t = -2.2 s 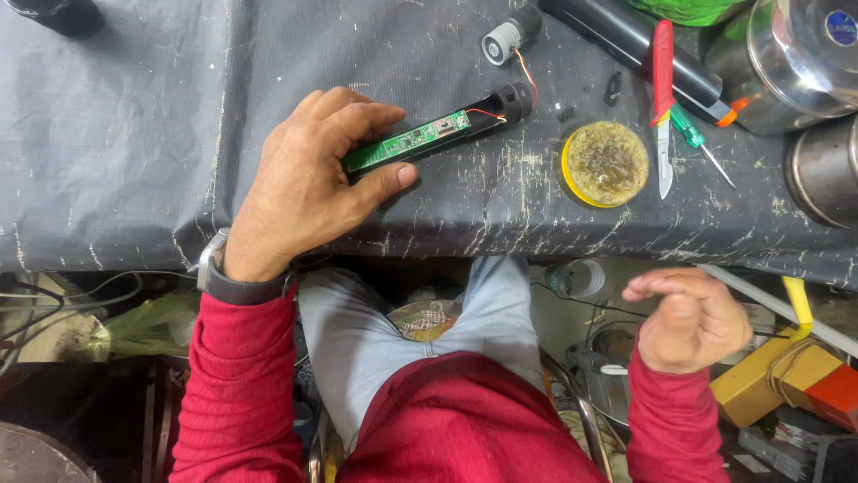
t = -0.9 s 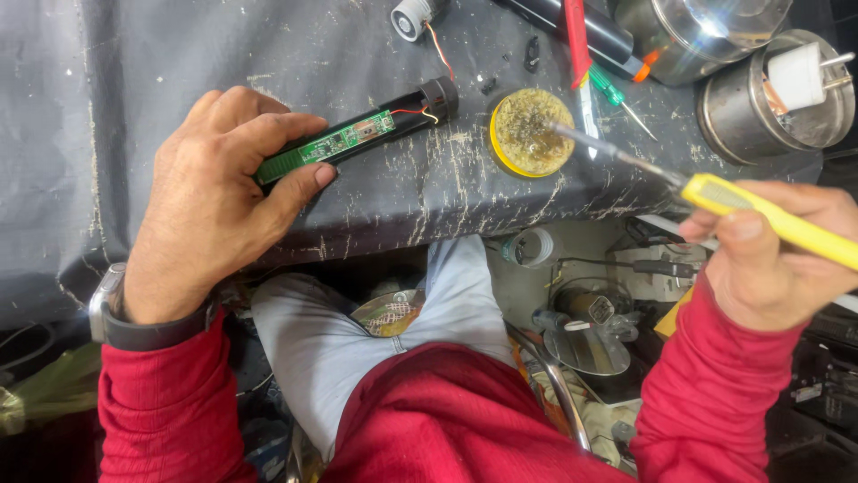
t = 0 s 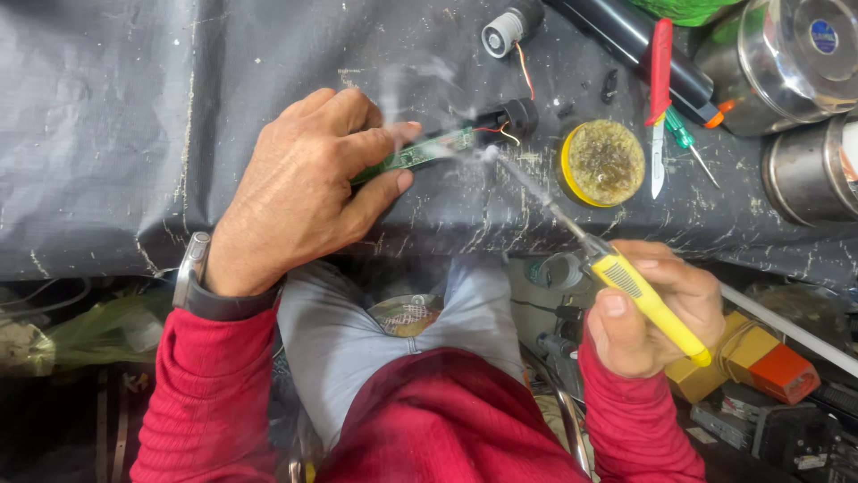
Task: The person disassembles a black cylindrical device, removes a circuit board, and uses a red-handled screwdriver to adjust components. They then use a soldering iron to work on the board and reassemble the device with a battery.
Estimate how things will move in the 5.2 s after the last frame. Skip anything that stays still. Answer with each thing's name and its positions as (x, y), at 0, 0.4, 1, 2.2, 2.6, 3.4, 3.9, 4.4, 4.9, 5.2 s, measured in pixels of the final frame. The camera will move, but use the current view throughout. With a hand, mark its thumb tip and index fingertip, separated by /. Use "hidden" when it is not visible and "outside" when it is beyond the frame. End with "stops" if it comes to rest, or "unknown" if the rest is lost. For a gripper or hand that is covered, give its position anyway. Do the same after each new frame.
yellow soldering iron: (613, 268) (587, 258) (581, 261) (581, 271) (595, 269) (576, 270) (586, 265) (589, 266) (588, 262) (603, 270)
right hand: (631, 288)/(658, 263) (590, 267)/(621, 249) (578, 270)/(614, 253) (563, 280)/(579, 254) (574, 273)/(596, 256) (558, 273)/(575, 248) (562, 276)/(582, 248) (567, 275)/(594, 252) (566, 270)/(591, 246) (584, 278)/(608, 254)

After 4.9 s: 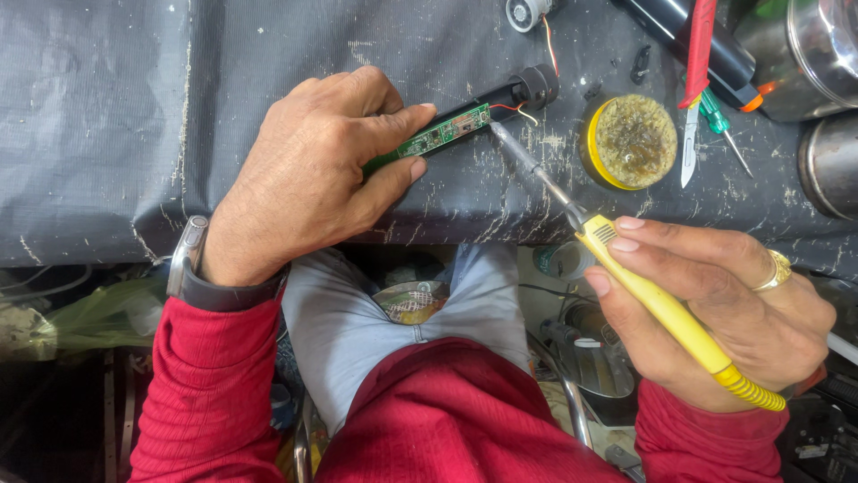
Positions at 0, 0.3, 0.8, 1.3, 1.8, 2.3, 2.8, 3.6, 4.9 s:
black cylindrical device with green circuit board: (450, 127) (449, 128) (449, 127) (444, 129) (446, 128) (450, 128) (460, 118) (505, 19) hidden
yellow soldering iron: (617, 255) (633, 264) (621, 263) (621, 260) (622, 264) (748, 274) (771, 273) (803, 354) hidden
left hand: (418, 168)/(429, 113) (418, 169)/(427, 113) (415, 168)/(426, 112) (413, 170)/(423, 112) (414, 172)/(425, 113) (424, 175)/(426, 105) (431, 135)/(426, 80) (479, 64)/(474, 51) unknown
right hand: (593, 263)/(625, 238) (612, 272)/(643, 247) (597, 269)/(632, 247) (596, 267)/(631, 247) (593, 261)/(622, 239) (737, 294)/(775, 278) (754, 290)/(781, 281) (824, 377)/(809, 374) (708, 284)/(696, 279)

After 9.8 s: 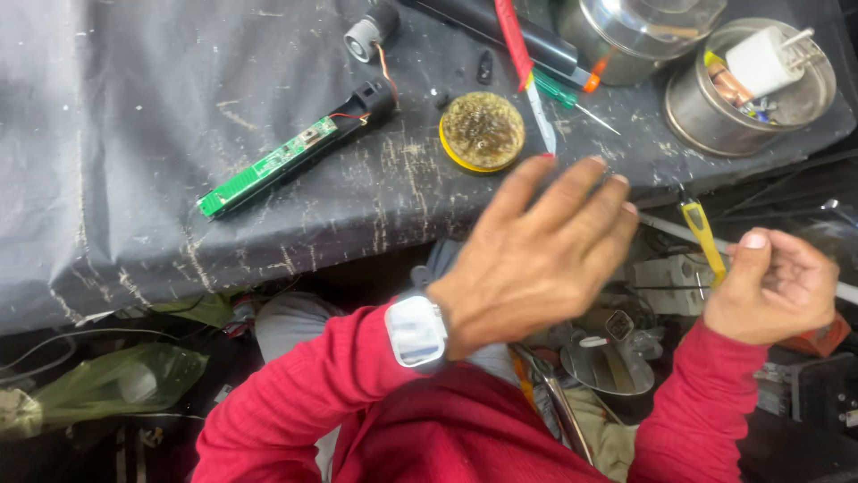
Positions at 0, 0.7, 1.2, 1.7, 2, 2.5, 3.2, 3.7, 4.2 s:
black cylindrical device with green circuit board: (298, 148) (372, 114) (410, 102) (412, 99) (412, 97) (418, 106) (419, 104) (422, 111) (407, 84)
left hand: (594, 249)/(616, 194) (337, 129)/(341, 110) (388, 133)/(393, 120) (384, 136)/(381, 133) (381, 137)/(383, 133) (382, 146)/(379, 139) (384, 147)/(378, 144) (383, 155)/(380, 147) (372, 129)/(370, 124)
right hand: (756, 227)/(773, 231) (554, 187)/(591, 186) (469, 204)/(513, 199) (402, 144)/(432, 125) (402, 143)/(438, 127) (415, 151)/(436, 135) (419, 155)/(448, 134) (412, 155)/(446, 129) (426, 154)/(448, 115)

